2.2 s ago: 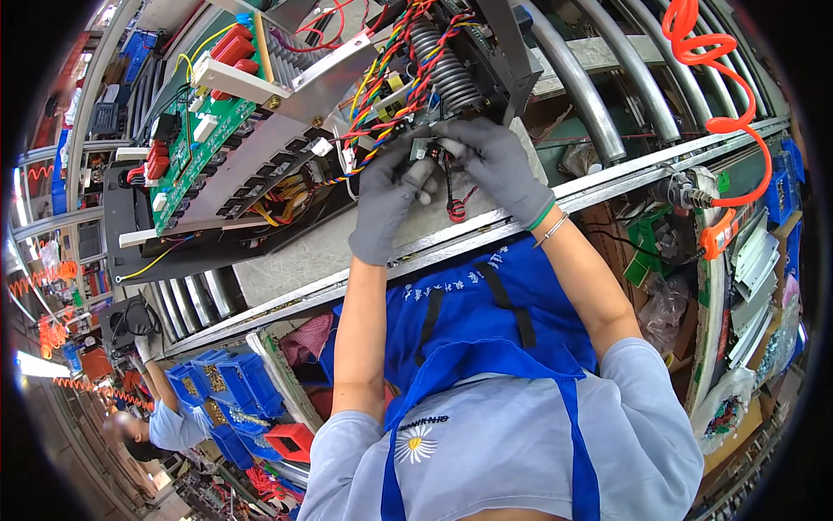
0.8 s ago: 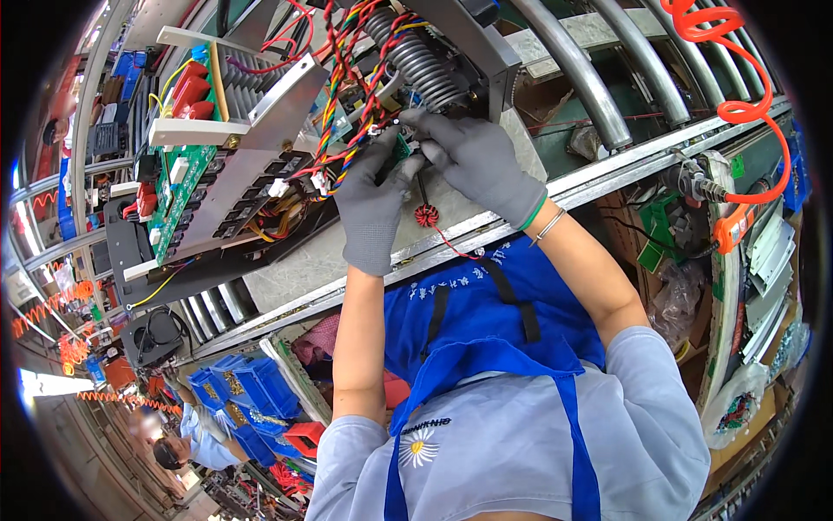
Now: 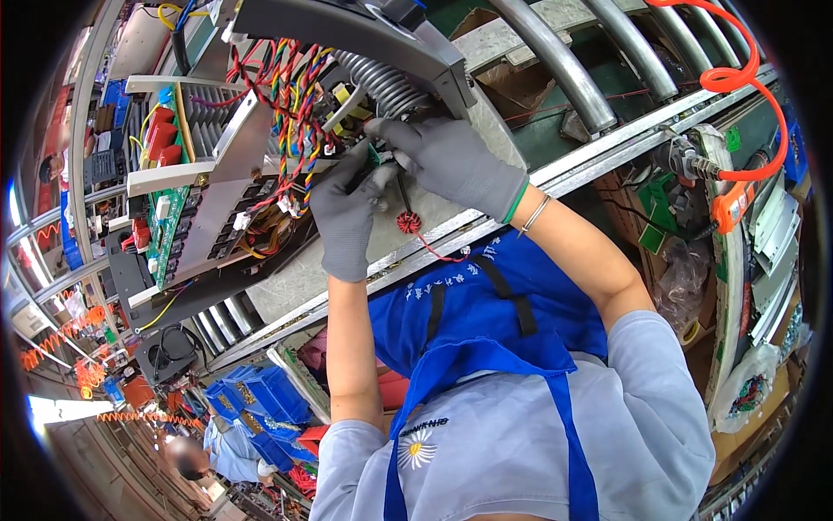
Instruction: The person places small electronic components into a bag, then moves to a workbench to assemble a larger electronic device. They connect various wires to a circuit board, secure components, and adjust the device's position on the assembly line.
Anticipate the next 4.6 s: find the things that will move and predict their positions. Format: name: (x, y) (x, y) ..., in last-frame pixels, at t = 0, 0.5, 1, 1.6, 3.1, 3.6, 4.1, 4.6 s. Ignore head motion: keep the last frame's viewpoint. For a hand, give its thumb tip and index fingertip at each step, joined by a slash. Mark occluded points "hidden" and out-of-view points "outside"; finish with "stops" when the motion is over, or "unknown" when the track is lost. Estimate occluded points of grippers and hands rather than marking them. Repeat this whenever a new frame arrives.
small green circuit board with red coil lead: (376, 156) (379, 155) (382, 155) (382, 161) (420, 170) (444, 169) (466, 143) (463, 142)
left hand: (391, 170)/(367, 144) (392, 170)/(366, 145) (388, 170)/(364, 146) (395, 172)/(371, 153) (426, 218)/(404, 186) (438, 169)/(410, 146) (442, 160)/(421, 143) (436, 156)/(426, 147)
right hand: (397, 157)/(373, 129) (405, 156)/(369, 131) (406, 157)/(367, 134) (398, 161)/(370, 137) (436, 211)/(430, 196) (417, 131)/(406, 125) (433, 95)/(421, 96) (426, 106)/(414, 102)

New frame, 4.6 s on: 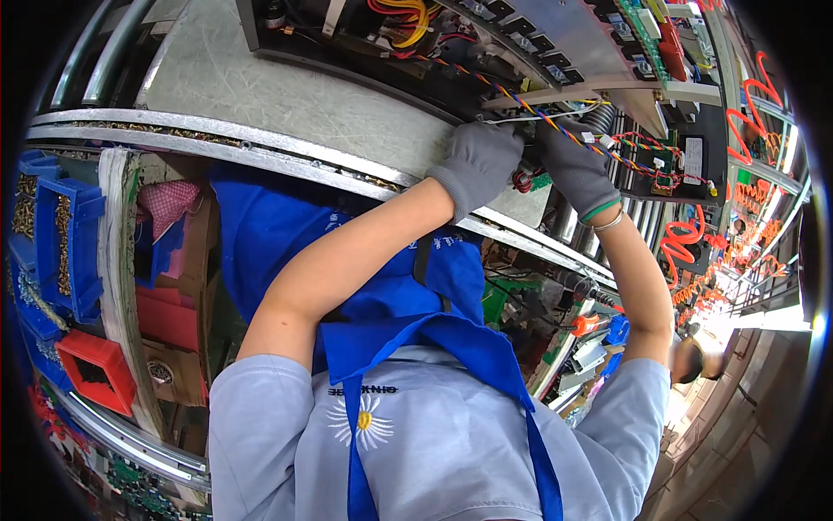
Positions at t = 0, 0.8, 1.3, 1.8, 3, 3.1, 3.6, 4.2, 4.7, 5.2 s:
long twisted multicolored wire harness: (544, 119) (544, 119) (544, 119) (544, 119) (544, 119) (544, 119) (616, 140) (603, 164) (537, 149) (488, 115)
left hand: (501, 161)/(503, 150) (501, 163)/(503, 150) (463, 163)/(478, 147) (525, 207)/(538, 193) (476, 195)/(490, 176) (490, 199)/(507, 180) (652, 162)/(682, 133) (656, 195)/(650, 162) (483, 200)/(470, 184) (458, 210)/(447, 204)
right hand: (545, 142)/(543, 132) (531, 148)/(526, 135) (488, 172)/(494, 155) (487, 238)/(498, 219) (516, 203)/(514, 196) (516, 203)/(514, 196) (514, 199)/(511, 191) (508, 198)/(507, 197) (510, 204)/(515, 188) (448, 241)/(442, 221)

